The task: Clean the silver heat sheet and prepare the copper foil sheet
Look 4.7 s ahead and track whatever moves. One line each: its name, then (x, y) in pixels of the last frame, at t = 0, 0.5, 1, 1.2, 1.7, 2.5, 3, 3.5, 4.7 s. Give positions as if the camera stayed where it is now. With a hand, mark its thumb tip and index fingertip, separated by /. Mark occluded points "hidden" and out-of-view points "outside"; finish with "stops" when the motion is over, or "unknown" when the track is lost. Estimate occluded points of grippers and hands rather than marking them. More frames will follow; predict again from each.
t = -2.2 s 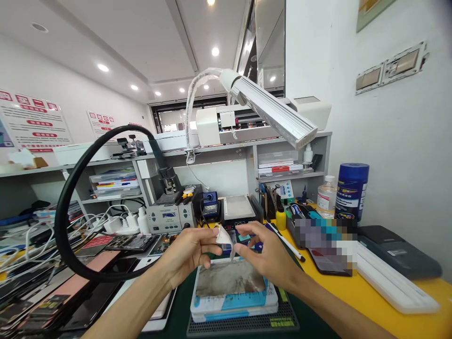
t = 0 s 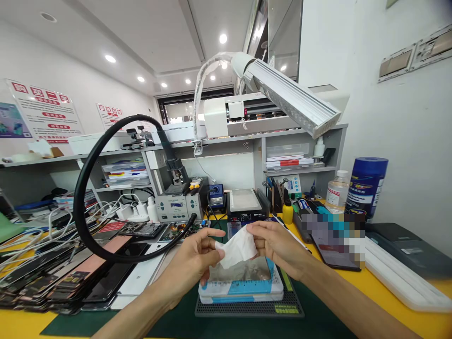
white cleaning wipe: (237, 248) (239, 247) (233, 255) (228, 254) (220, 254) (225, 278) (232, 261) (241, 249) (167, 311)
left hand: (229, 249)/(224, 235) (222, 254)/(230, 242) (228, 235)/(222, 259) (223, 233)/(217, 248) (218, 237)/(222, 248) (223, 251)/(226, 264) (214, 230)/(221, 252) (219, 246)/(232, 253) (162, 289)/(152, 316)
right hand: (245, 226)/(244, 233) (247, 229)/(243, 225) (248, 238)/(241, 237) (249, 249)/(239, 248) (235, 262)/(235, 271) (242, 262)/(235, 269) (241, 240)/(239, 249) (245, 235)/(235, 238) (196, 290)/(194, 284)

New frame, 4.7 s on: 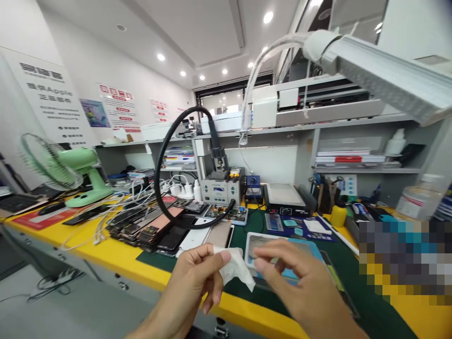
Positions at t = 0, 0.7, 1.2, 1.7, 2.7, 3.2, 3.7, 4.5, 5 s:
white cleaning wipe: (235, 266) (134, 327) outside outside outside outside outside outside outside
left hand: (231, 249)/(223, 267) (139, 315)/outside outside outside outside outside outside outside outside
right hand: (260, 257)/(254, 254) (148, 321)/(143, 323) (114, 316)/(119, 324) (94, 331)/(97, 327) (95, 336)/outside outside outside outside (119, 314)/outside

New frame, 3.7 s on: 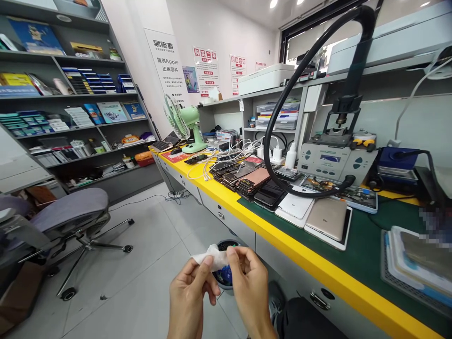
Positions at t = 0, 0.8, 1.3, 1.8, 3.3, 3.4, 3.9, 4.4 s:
white cleaning wipe: (214, 257) (215, 260) (211, 254) (214, 269) (215, 277) (215, 275) (203, 274) (210, 277)
left hand: (216, 257)/(216, 259) (215, 256)/(217, 260) (215, 262)/(216, 267) (203, 271)/(205, 279) (208, 274)/(207, 290) (207, 273)/(207, 289) (195, 274)/(197, 286) (199, 272)/(202, 284)
right hand: (229, 248)/(226, 256) (226, 253)/(226, 253) (240, 236)/(236, 256) (226, 256)/(227, 270) (228, 270)/(224, 274) (231, 263)/(229, 271) (229, 248)/(233, 256) (226, 274)/(215, 287)

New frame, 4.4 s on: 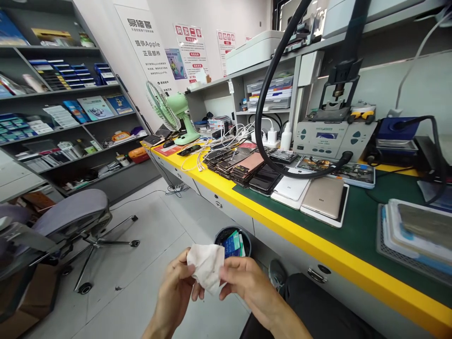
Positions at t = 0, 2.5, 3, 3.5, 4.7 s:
white cleaning wipe: (207, 266) hidden hidden outside hidden

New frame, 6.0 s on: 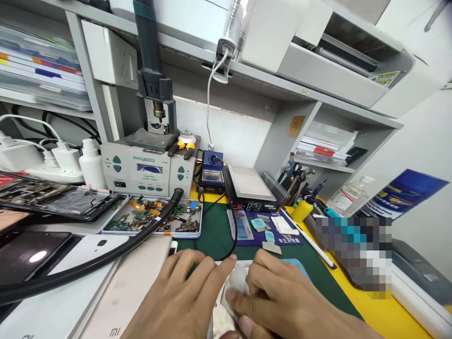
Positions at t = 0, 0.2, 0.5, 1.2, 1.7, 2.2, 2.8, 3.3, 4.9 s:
white cleaning wipe: (237, 287) (244, 281) (242, 284) (246, 282) (247, 290) (262, 296) (287, 258) hidden hidden
silver and copper foil sheet: (225, 315) (225, 315) (225, 315) (225, 315) (225, 315) (225, 315) (261, 264) (300, 307) (364, 257)
left hand: (231, 315)/(236, 260) (232, 320)/(235, 261) (232, 323)/(235, 263) (233, 328)/(237, 264) (233, 326)/(232, 273) (216, 310)/(233, 275) (226, 276)/(230, 248) (289, 308)/(280, 317) outside
right hand: (244, 312)/(241, 310) (247, 306)/(236, 301) (251, 309)/(234, 308) (256, 297)/(243, 298) (260, 309)/(253, 316) outside/(261, 306) (299, 270)/(286, 277) (297, 259)/(325, 303) outside/(388, 274)

